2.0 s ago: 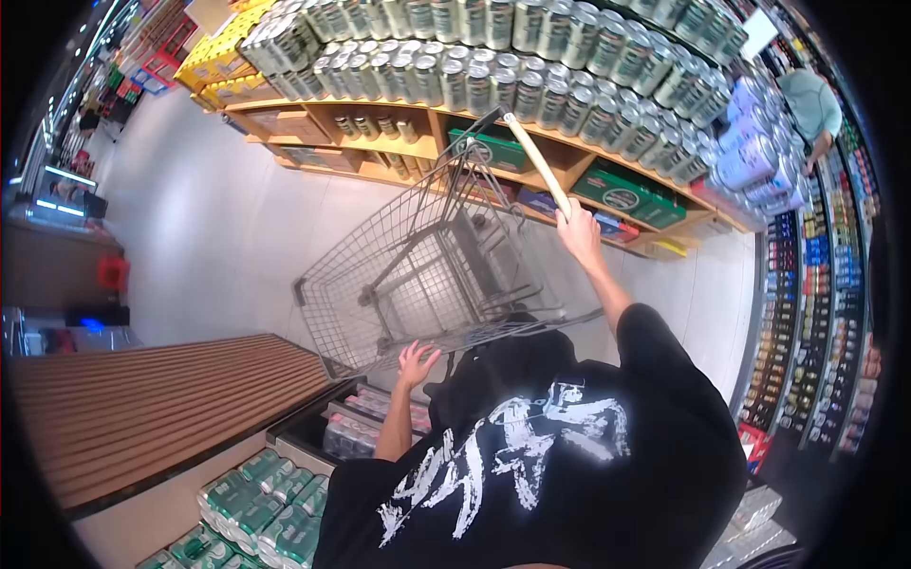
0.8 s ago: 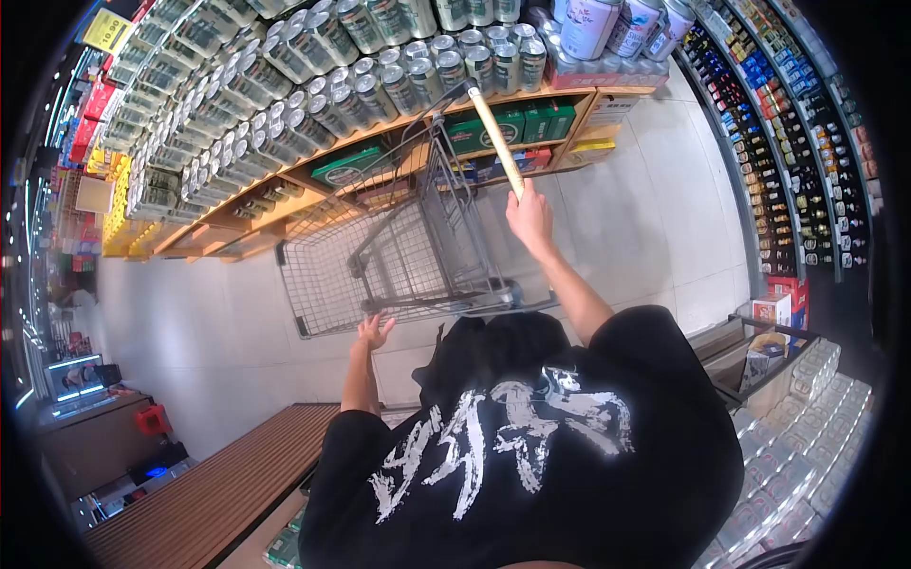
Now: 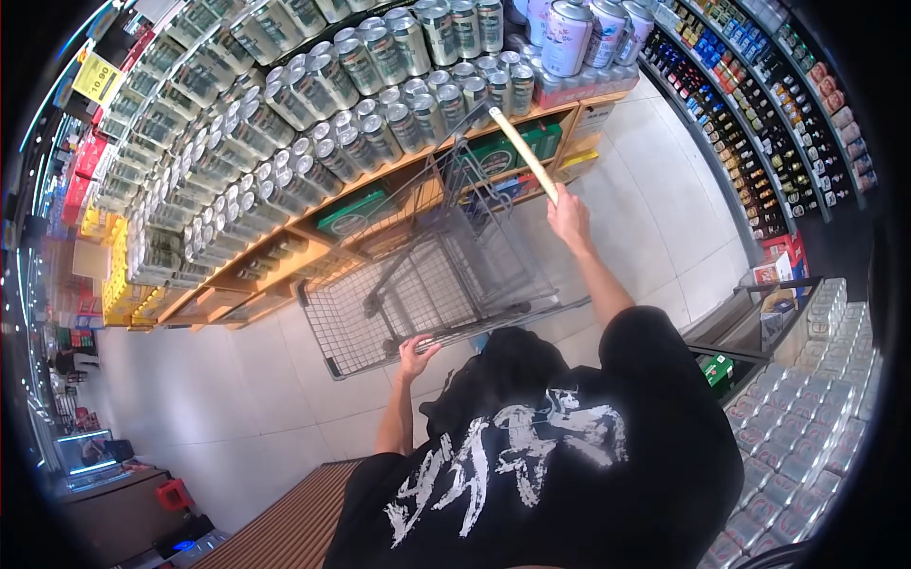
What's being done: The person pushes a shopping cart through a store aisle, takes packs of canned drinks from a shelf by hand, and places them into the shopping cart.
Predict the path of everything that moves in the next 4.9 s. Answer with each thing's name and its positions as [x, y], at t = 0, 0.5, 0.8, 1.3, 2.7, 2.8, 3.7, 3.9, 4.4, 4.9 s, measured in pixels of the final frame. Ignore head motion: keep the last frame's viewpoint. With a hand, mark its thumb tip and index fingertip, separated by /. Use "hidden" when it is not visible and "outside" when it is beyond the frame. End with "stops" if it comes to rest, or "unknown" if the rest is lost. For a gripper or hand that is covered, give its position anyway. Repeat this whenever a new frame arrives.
wire shopping cart: [427, 270] [457, 263] [478, 242] [499, 219] [513, 214] [517, 214] [525, 205] stops
left hand: [439, 348]/[430, 337] [463, 342]/[454, 338] [481, 328]/[473, 327] [407, 337]/[403, 322] [449, 313]/[436, 301] [447, 309]/[436, 298] [457, 292]/[452, 286] [455, 292]/[452, 284] [452, 291]/[451, 282] [450, 281]/[450, 272]
right hand: [550, 200]/[555, 188] [599, 213]/[607, 203] [624, 209]/[632, 202] [630, 167]/[637, 179] [644, 161]/[651, 168] [647, 164]/[652, 170] [654, 155]/[655, 160] [652, 154]/[655, 159] [652, 154]/[655, 157] [625, 122]/[628, 115]

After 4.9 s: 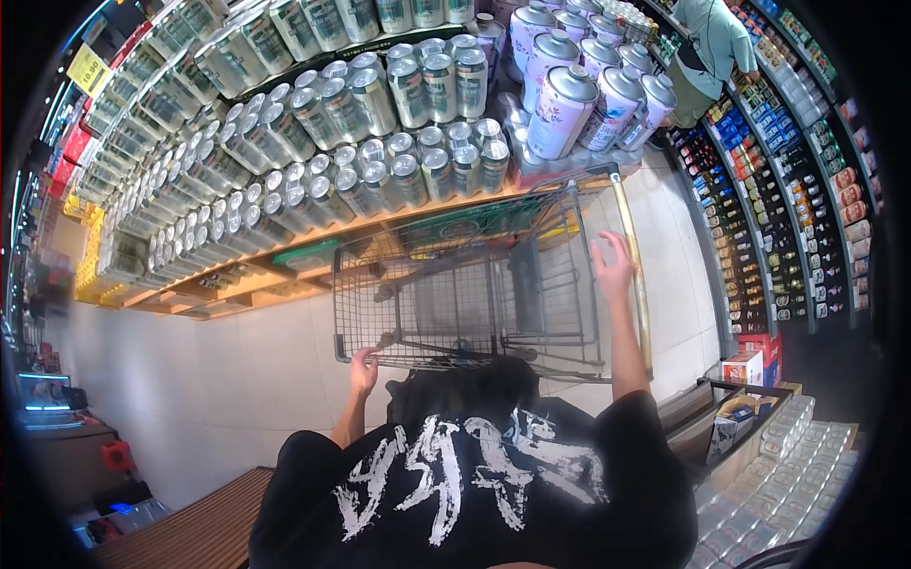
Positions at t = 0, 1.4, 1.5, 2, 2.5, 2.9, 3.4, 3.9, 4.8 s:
six-pack of green and silver cans: [467, 159] [464, 166] [466, 171] [470, 208] [466, 315] [465, 338] [469, 348] [470, 347] [444, 339]
left hand: [377, 360]/[378, 351] [422, 184]/[418, 182] [429, 175]/[426, 178] [441, 218]/[433, 221] [434, 314]/[434, 319] [439, 343]/[437, 344] [443, 346]/[436, 343] [443, 340]/[433, 336] [367, 364]/[364, 361]
right hand: [595, 244]/[601, 235] [490, 150]/[502, 161] [492, 158]/[505, 168] [500, 204]/[522, 217] [496, 304]/[503, 313] [487, 330]/[490, 333] [491, 347]/[492, 350] [487, 342]/[491, 342] [646, 271]/[661, 270]

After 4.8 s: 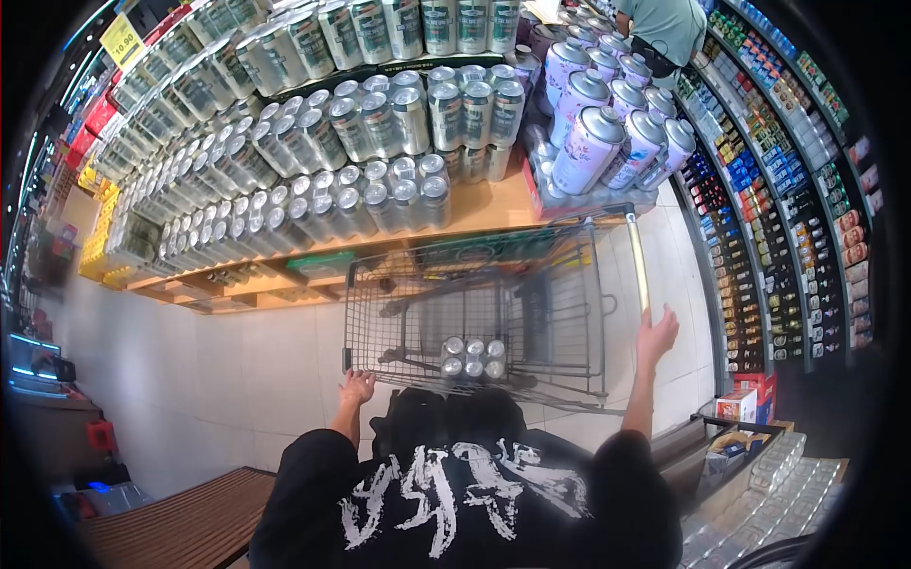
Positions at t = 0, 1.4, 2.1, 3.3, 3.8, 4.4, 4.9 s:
wire shopping cart: [481, 313] [422, 333] [427, 316] stops
left hand: [375, 377]/[371, 374] [331, 380]/[332, 376] [352, 370]/[349, 367] [366, 376]/[366, 371] [365, 373]/[365, 369] [358, 288]/[368, 282] [348, 285]/[357, 279]
right hand: [655, 308]/[669, 307] [584, 337]/[592, 353] [584, 319]/[591, 339] [587, 318]/[593, 340] [592, 317]/[603, 322] [434, 179]/[445, 192] [421, 159]/[454, 178]

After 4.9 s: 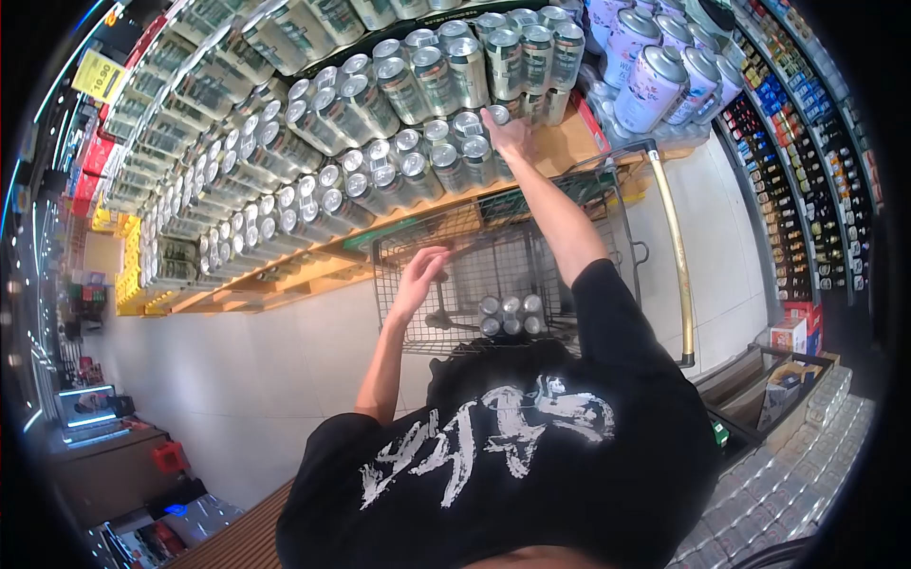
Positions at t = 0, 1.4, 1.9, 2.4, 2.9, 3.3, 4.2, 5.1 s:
six-pack of green and silver cans: [471, 147] [486, 185] [500, 254] [511, 280] [514, 284] [513, 280] [513, 283] [452, 293]
left hand: [439, 258]/[445, 249] [436, 176]/[451, 181] [456, 254]/[468, 252] [484, 276]/[477, 278] [485, 290]/[485, 284] [486, 277]/[485, 280] [486, 285]/[487, 282] [422, 346]/[416, 343]
right hand: [486, 112]/[521, 127] [513, 170]/[515, 173] [526, 243]/[541, 259] [531, 262]/[541, 275] [531, 274]/[541, 279] [530, 277]/[535, 278] [530, 278]/[539, 277] [674, 253]/[692, 248]

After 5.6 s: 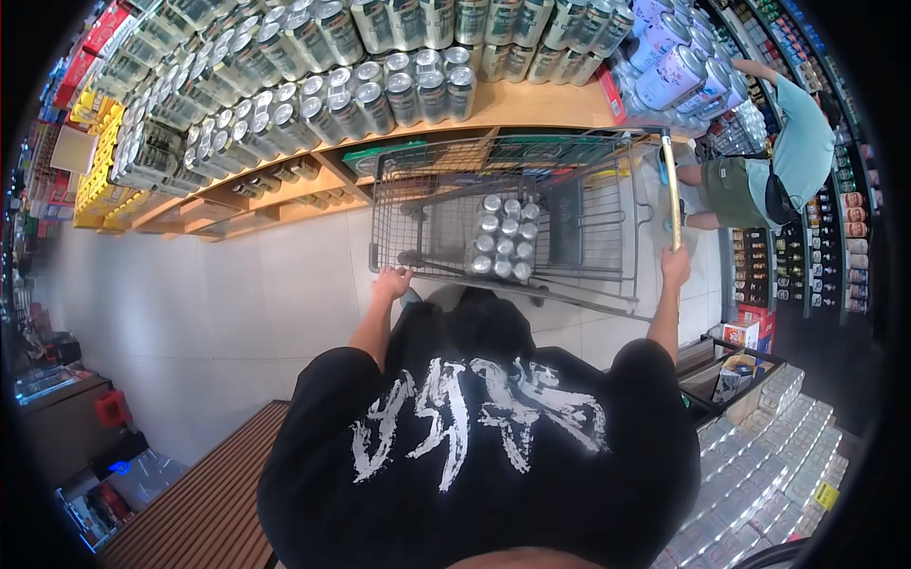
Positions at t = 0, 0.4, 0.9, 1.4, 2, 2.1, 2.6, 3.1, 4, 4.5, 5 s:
wire shopping cart: [510, 213] [497, 230] [467, 240] [443, 223] stops
six-pack of green and silver cans: [427, 88] [427, 88] [427, 88] [427, 88] [427, 88] [427, 88] [431, 86] [430, 81] [417, 191] [375, 245] [362, 265]
left hand: [413, 271]/[405, 270] [395, 282]/[388, 280] [362, 303]/[358, 300] [342, 294]/[339, 293] [342, 292]/[336, 288] [342, 290]/[336, 285] [364, 213]/[364, 207] [391, 135]/[386, 126] [377, 222]/[377, 223] [339, 236]/[343, 241] [334, 258]/[337, 265]
right hand: [666, 248]/[677, 247] [653, 276]/[668, 272] [630, 269]/[640, 265] [599, 241]/[603, 232] [610, 220]/[624, 208] [593, 192]/[607, 180] [454, 54]/[472, 72] [457, 66]/[473, 84] [446, 212]/[453, 209] [405, 245]/[414, 248] [383, 270]/[393, 270]

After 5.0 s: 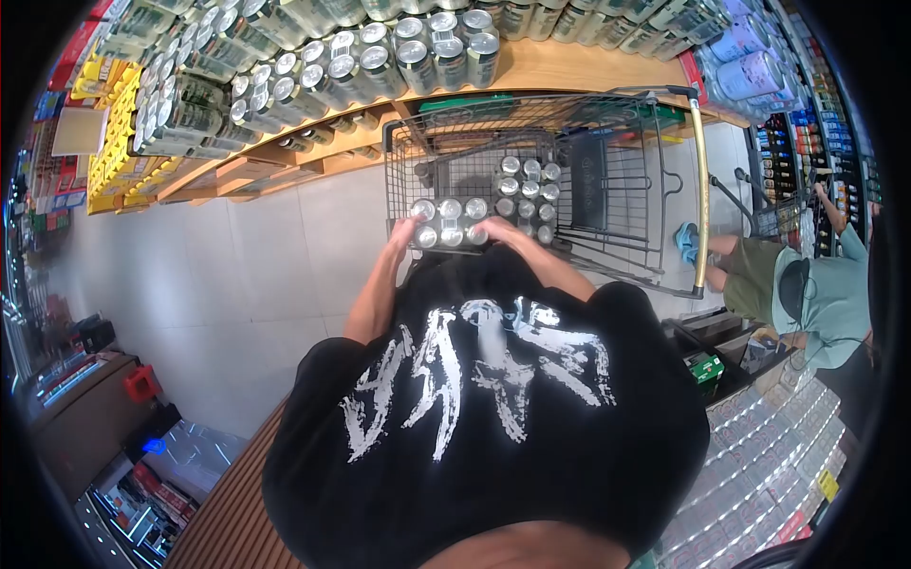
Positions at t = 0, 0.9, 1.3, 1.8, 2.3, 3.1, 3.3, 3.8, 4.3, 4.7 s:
six-pack of green and silver cans: [444, 53] [444, 53] [444, 53] [444, 53] [448, 50] [455, 89] [455, 100] [466, 161] [461, 166] [462, 172]
left hand: [420, 217]/[419, 223] [433, 216]/[429, 220] [437, 212]/[435, 214] [400, 171]/[396, 164] [378, 155]/[386, 147] [399, 83]/[413, 91] [400, 100]/[409, 98] [424, 151]/[419, 161] [436, 151]/[433, 163] [443, 152]/[441, 163]
right hand: [475, 230]/[481, 230] [483, 232]/[485, 234] [479, 225]/[482, 233] [516, 48]/[512, 52] [493, 14]/[491, 36] [525, 79]/[498, 83] [522, 100]/[497, 104] [525, 144]/[520, 168] [495, 150]/[497, 164] [482, 173]/[490, 180]

